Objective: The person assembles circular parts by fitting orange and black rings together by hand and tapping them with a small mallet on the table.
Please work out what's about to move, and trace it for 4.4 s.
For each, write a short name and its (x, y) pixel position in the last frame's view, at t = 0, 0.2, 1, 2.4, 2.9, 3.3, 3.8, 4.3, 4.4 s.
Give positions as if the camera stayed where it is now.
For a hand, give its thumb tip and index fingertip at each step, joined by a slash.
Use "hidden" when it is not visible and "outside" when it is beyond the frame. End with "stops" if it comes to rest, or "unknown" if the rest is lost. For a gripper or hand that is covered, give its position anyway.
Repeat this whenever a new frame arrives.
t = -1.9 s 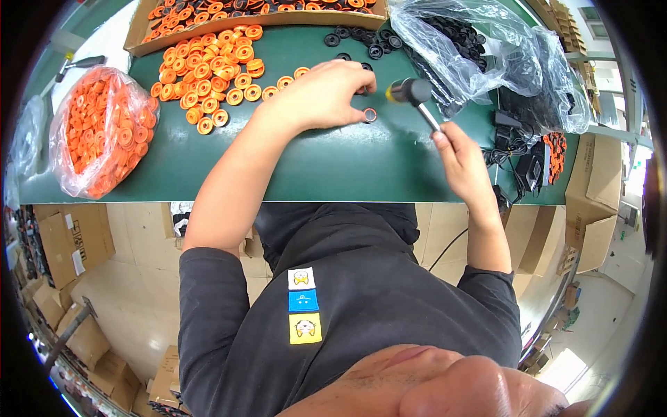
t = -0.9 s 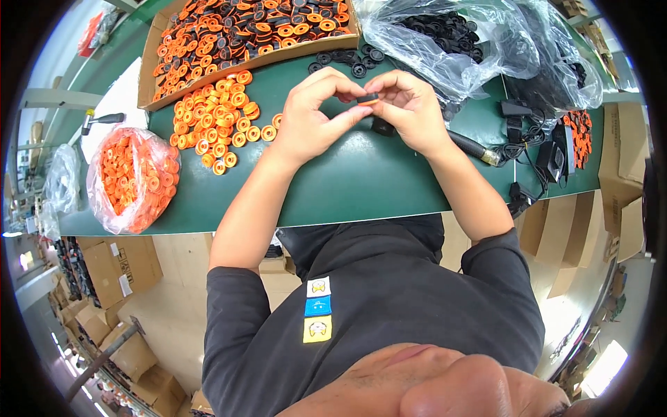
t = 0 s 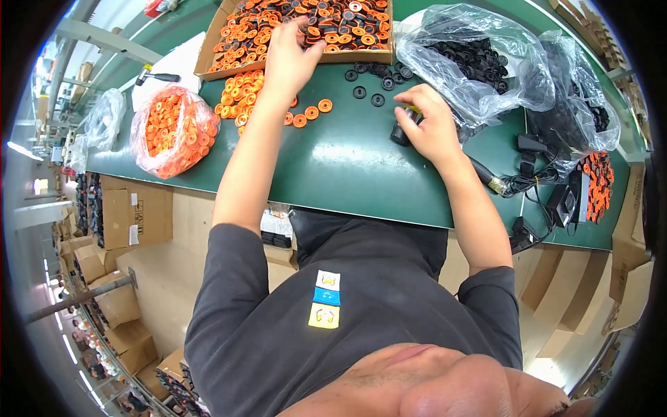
orange ring: (325, 105) (324, 105) (371, 101) (376, 107) (375, 107) (375, 98) (375, 101) (378, 109) (379, 116)
black ring: (377, 100) (375, 98) (383, 101) (379, 108) (377, 108) (375, 104) (375, 106) (380, 108) (380, 116)
left hand: (320, 44)/(306, 28) (328, 109)/(324, 96) (374, 106)/(382, 92) (370, 112)/(380, 98) (369, 112)/(378, 96) (370, 109)/(374, 92) (367, 108)/(373, 95) (371, 109)/(376, 100) (376, 117)/(380, 111)
right hand: (398, 114)/(396, 100) (381, 126)/(375, 104) (382, 112)/(387, 94) (379, 120)/(379, 98) (377, 119)/(377, 99) (376, 116)/(379, 92) (376, 115)/(377, 101) (381, 117)/(382, 107) (393, 112)/(395, 99)

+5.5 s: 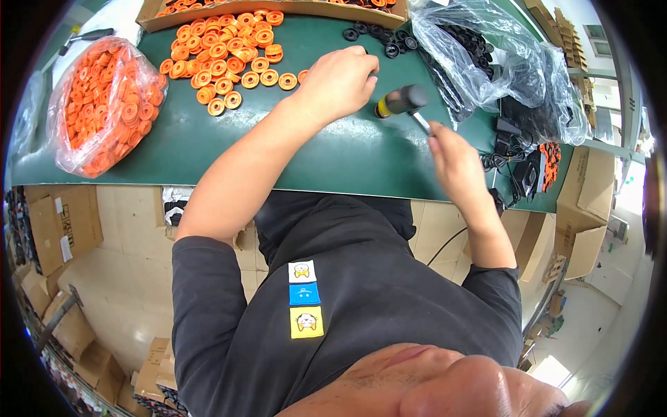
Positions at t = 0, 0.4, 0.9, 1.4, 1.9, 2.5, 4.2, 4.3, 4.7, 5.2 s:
small black and yellow mallet: (427, 128) (436, 124) (429, 135) (425, 137) (424, 128) (450, 119) (451, 130) stops
orange ring: (380, 112) (380, 112) (380, 112) (380, 112) (380, 112) (380, 112) outside outside hidden hidden
black ring: (380, 109) (380, 109) (380, 109) (380, 109) (380, 109) (380, 109) outside outside hidden hidden
orange ring: (304, 77) (304, 77) (304, 77) (304, 77) (304, 77) (304, 77) (304, 77) (304, 77) (347, 63) (400, 50)
black ring: (402, 46) (402, 46) (402, 46) (402, 46) (402, 46) (402, 46) (390, 60) (389, 60) (389, 62) (416, 51)
left hand: (370, 80)/(369, 73) (367, 75)/(366, 70) (362, 70)/(362, 66) (362, 69)/(362, 66) (356, 68)/(358, 62) (375, 117)/(384, 94) outside outside (307, 90)/(311, 74) (394, 51)/(394, 40)
right hand: (432, 141)/(432, 129) (436, 135)/(433, 116) (431, 147)/(428, 125) (428, 150)/(426, 130) (426, 139)/(423, 121) (449, 124)/(451, 112) (385, 66)/(382, 52) (385, 66)/(382, 52) (383, 68)/(386, 59) (410, 58)/(416, 45)

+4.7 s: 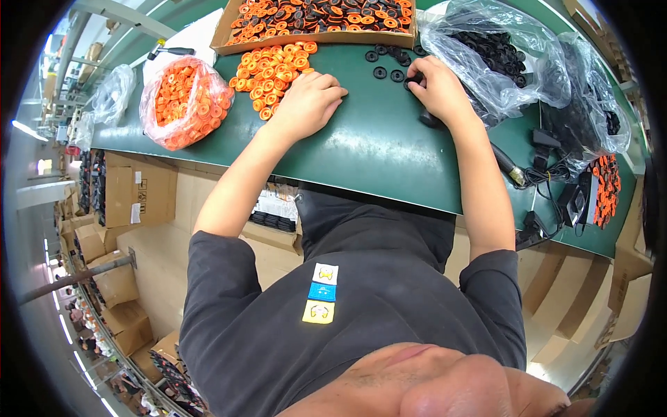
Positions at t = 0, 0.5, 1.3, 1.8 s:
orange ring: (363, 81) (406, 63) (404, 72) (405, 75)
black ring: (415, 78) (421, 61) (416, 69) (411, 74)
left hand: (341, 104)/(344, 91) (408, 66)/(410, 57) (404, 79)/(403, 62) (402, 82)/(404, 64)
right hand: (412, 85)/(414, 76) (421, 70)/(422, 56) (415, 82)/(417, 60) (411, 87)/(412, 64)

